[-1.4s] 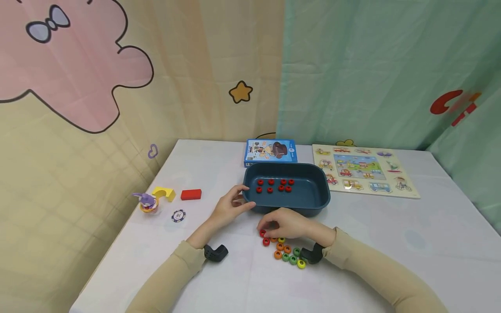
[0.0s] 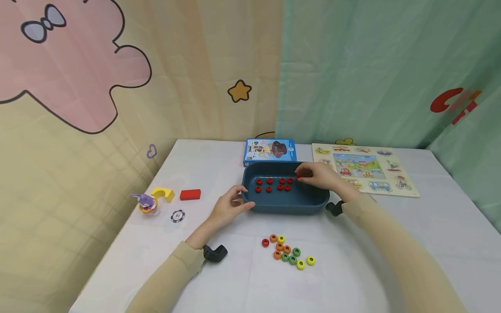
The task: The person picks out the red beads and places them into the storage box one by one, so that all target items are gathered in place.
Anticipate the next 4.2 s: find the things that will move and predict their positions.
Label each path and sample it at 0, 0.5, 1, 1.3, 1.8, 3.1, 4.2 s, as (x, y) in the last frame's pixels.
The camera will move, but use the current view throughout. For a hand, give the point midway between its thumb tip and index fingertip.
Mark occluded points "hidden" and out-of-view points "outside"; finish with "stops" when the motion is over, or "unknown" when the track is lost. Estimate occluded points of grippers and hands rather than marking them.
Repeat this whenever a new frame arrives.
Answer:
red bead: (265, 243) (265, 243) (265, 243) (265, 243) (265, 243) (266, 243) (301, 187)
right hand: (296, 177) (294, 177) (296, 181) (297, 180) (299, 176) (259, 249) (297, 189)

